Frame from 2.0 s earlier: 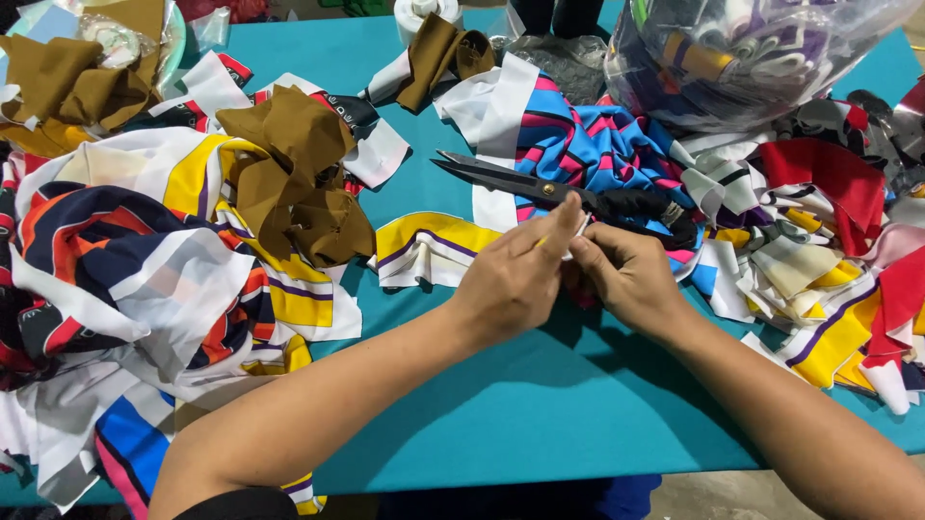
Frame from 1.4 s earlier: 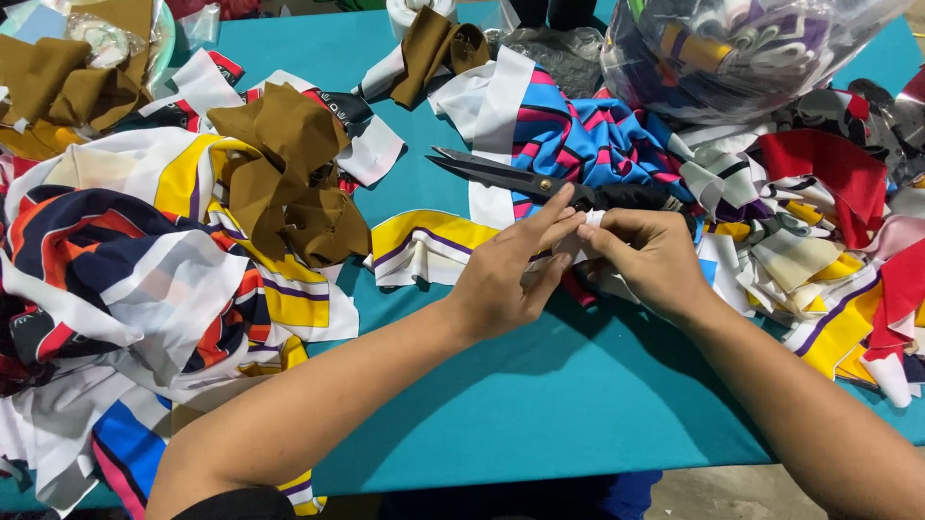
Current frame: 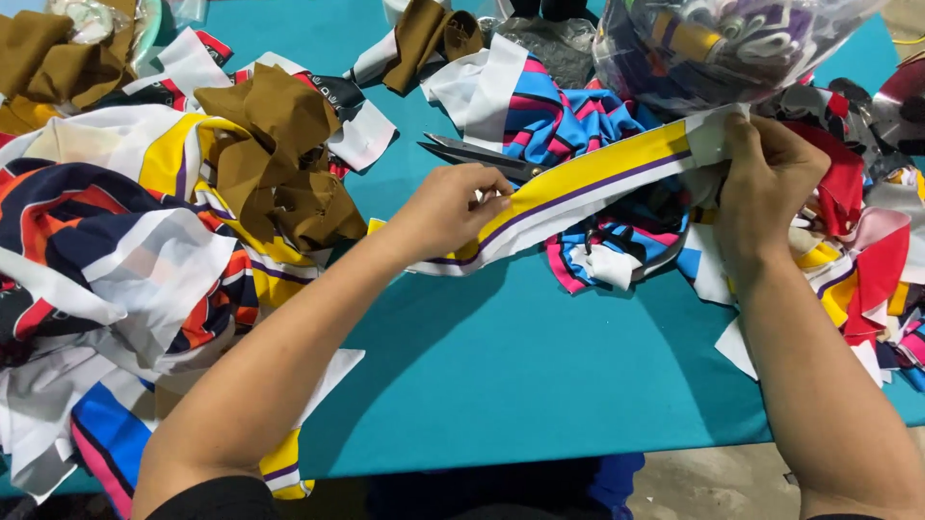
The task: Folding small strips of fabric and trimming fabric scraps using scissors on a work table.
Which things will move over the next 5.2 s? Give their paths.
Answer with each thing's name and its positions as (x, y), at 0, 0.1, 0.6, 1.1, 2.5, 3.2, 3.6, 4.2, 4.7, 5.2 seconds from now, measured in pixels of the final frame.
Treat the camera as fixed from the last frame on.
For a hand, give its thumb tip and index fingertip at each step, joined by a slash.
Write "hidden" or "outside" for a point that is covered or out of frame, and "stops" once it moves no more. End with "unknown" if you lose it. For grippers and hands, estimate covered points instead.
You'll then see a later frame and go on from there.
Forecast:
yellow and white fabric strip with purple stripe: (542, 207) (544, 210) (570, 225) (589, 215) (575, 239) (539, 243) (501, 264) (512, 263) stops
left hand: (512, 205)/(512, 204) (513, 208)/(497, 221) (454, 309)/(444, 297) (418, 280)/(424, 274) (436, 310)/(444, 299) (407, 266)/(427, 251) (412, 301)/(437, 289) (414, 296)/(440, 296) (450, 321)/(457, 286) (450, 320)/(463, 286)
right hand: (738, 113)/(723, 113) (741, 110)/(728, 111) (789, 109)/(769, 122) (821, 106)/(804, 117) (745, 149)/(736, 148) (431, 285)/(427, 288) (569, 229)/(542, 207) (589, 224)/(610, 230) (583, 266)/(558, 221) (572, 254)/(567, 210)

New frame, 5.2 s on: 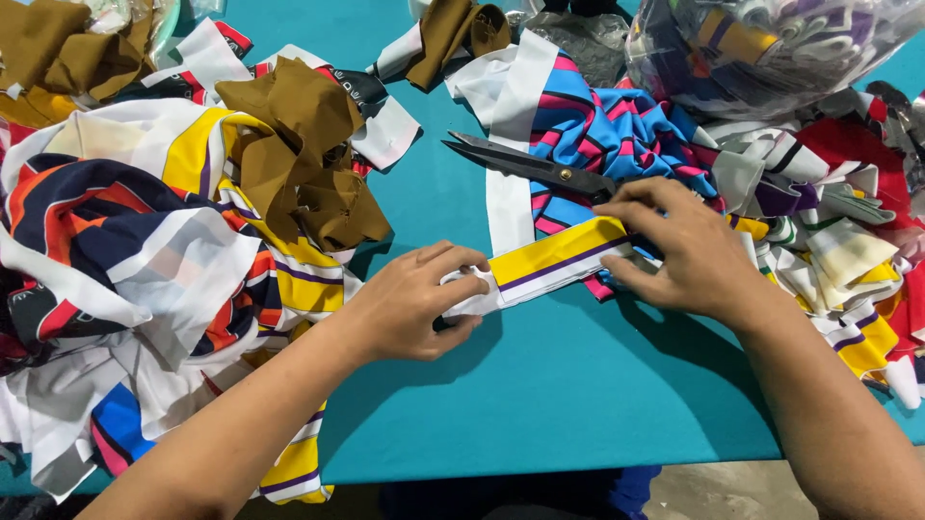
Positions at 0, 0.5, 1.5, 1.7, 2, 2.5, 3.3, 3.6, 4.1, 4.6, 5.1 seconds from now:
yellow and white fabric strip with purple stripe: (543, 264) (545, 266) (562, 251) (556, 252) (524, 273) (482, 297) (521, 284) (531, 281) (535, 279) (517, 295) (518, 295)
left hand: (480, 324)/(493, 290) (482, 320)/(487, 296) (477, 300)/(473, 303) (473, 297)/(473, 302) (461, 285)/(466, 295) (441, 278)/(469, 278) (480, 312)/(474, 317) (492, 328)/(504, 320) (511, 363)/(529, 305) (513, 343)/(525, 283) (509, 289)/(523, 257)
right hand: (605, 259)/(601, 213) (617, 239)/(638, 239) (641, 212)/(645, 205) (630, 215)/(624, 210) (557, 245)/(553, 242) (487, 283)/(484, 287) (559, 264)/(561, 270) (562, 262)/(561, 250) (553, 267)/(554, 255) (539, 291)/(539, 276) (542, 289)/(541, 276)

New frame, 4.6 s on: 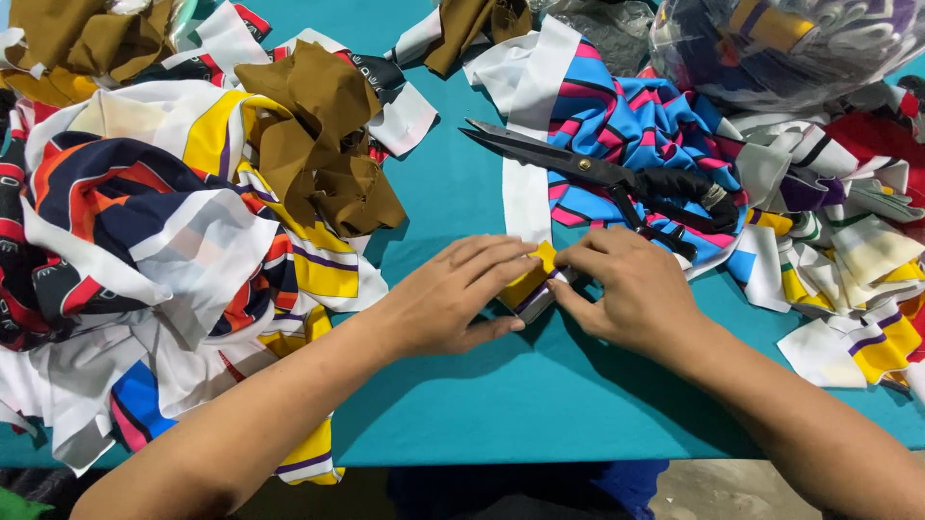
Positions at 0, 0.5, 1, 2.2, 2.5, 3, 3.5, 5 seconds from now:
yellow and white fabric strip with purple stripe: (532, 283) (533, 283) (563, 249) (549, 240) (558, 233) (555, 226) (567, 214) hidden
left hand: (526, 331)/(540, 271) (524, 277)/(539, 246) (562, 223)/(569, 215) (552, 229)/(551, 216) (554, 227)/(559, 202) (555, 221)/(553, 209) (563, 229)/(566, 200) (748, 218)/(703, 230)
right hand: (554, 279)/(554, 265) (557, 278)/(556, 265) (584, 236)/(578, 228) (573, 240)/(552, 218) (578, 233)/(571, 208) (583, 236)/(566, 213) (577, 228)/(577, 200) unknown

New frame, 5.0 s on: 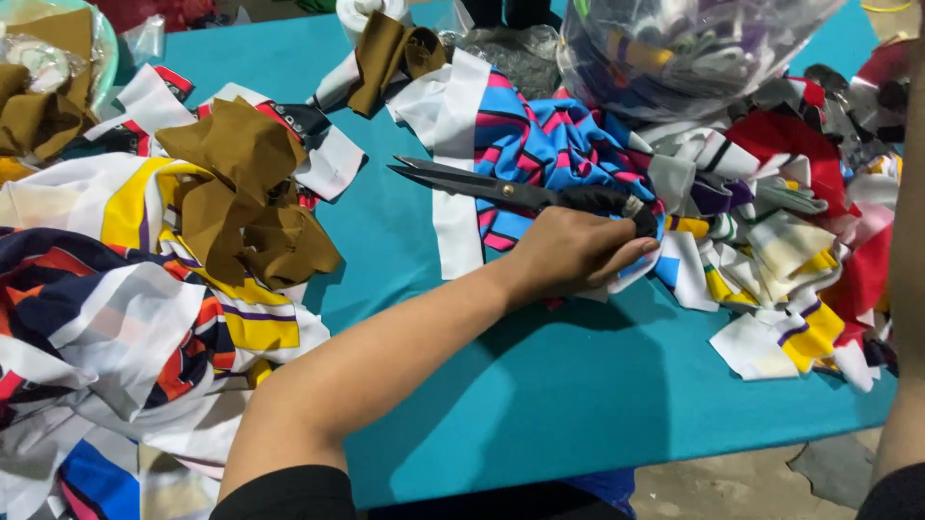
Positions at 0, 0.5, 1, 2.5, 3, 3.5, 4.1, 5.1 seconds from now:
large black scissors: (517, 192) (517, 192) (517, 192) (516, 194) (514, 190) (506, 131) (474, 145) (517, 146)
blue fabric with pink and black stripes: (552, 150) (552, 150) (552, 150) (552, 150) (552, 150) (545, 202) (563, 193) (537, 211)
left hand: (649, 244)/(615, 255) (646, 248)/(619, 262) (645, 252)/(615, 254) (475, 295)/(480, 260) (465, 279)/(466, 256) (458, 122)/(479, 74) (400, 82)/(443, 111) (380, 52)/(427, 75)

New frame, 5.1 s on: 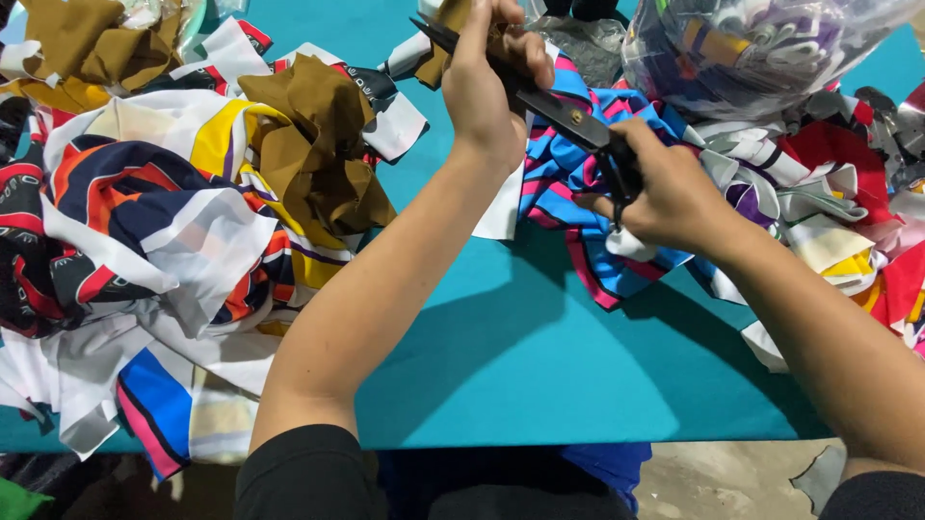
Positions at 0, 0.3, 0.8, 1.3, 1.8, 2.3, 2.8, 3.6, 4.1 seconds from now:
large black scissors: (578, 120) (664, 112) (721, 112) (614, 181) (670, 118) (665, 131) (674, 129) (681, 134) (583, 172)
blue fabric with pink and black stripes: (585, 188) (601, 185) (566, 172) (566, 191) (584, 205) (552, 192) (505, 149) (486, 117) (491, 116)
left hand: (485, 3)/(522, 30) (586, 54)/(583, 72) (409, 144)/(396, 140) (497, 161)/(455, 150) (549, 186)/(553, 164) (493, 92)/(522, 58) (473, 65)/(461, 53) (538, 265)/(538, 240) (541, 227)/(517, 239)
right hand: (584, 209)/(602, 141) (654, 170)/(692, 118) (683, 172)/(737, 122) (629, 255)/(620, 213) (644, 193)/(664, 161) (620, 190)/(659, 152) (639, 179)/(677, 140) (661, 181)/(697, 142) (628, 232)/(612, 171)

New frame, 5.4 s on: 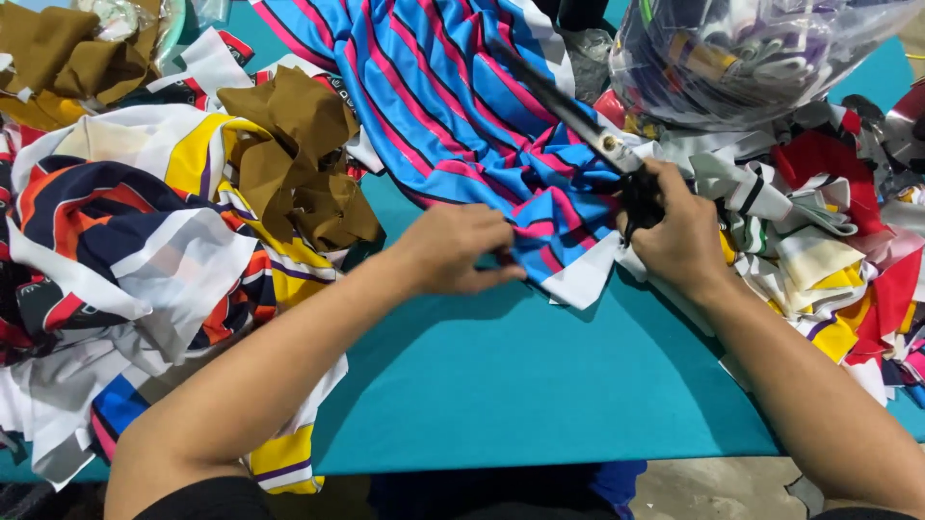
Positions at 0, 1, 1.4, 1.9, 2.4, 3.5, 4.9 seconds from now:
large black scissors: (613, 149) (630, 152) (629, 147) (681, 138) (682, 149) (601, 163) (599, 154)
blue fabric with pink and black stripes: (470, 123) (489, 134) (478, 131) (512, 162) (515, 166) (491, 175) (466, 170)
left hand: (524, 275)/(498, 254) (448, 171)/(425, 182) (406, 153)/(373, 80) (542, 148)/(524, 81) (578, 113)/(581, 77) (530, 285)/(517, 284) (324, 21)/outside
right hand: (617, 213)/(636, 162) (612, 206)/(627, 159) (622, 215)/(637, 162) (630, 199)/(675, 154) (631, 205)/(678, 162) (578, 220)/(610, 170) (596, 225)/(614, 171)

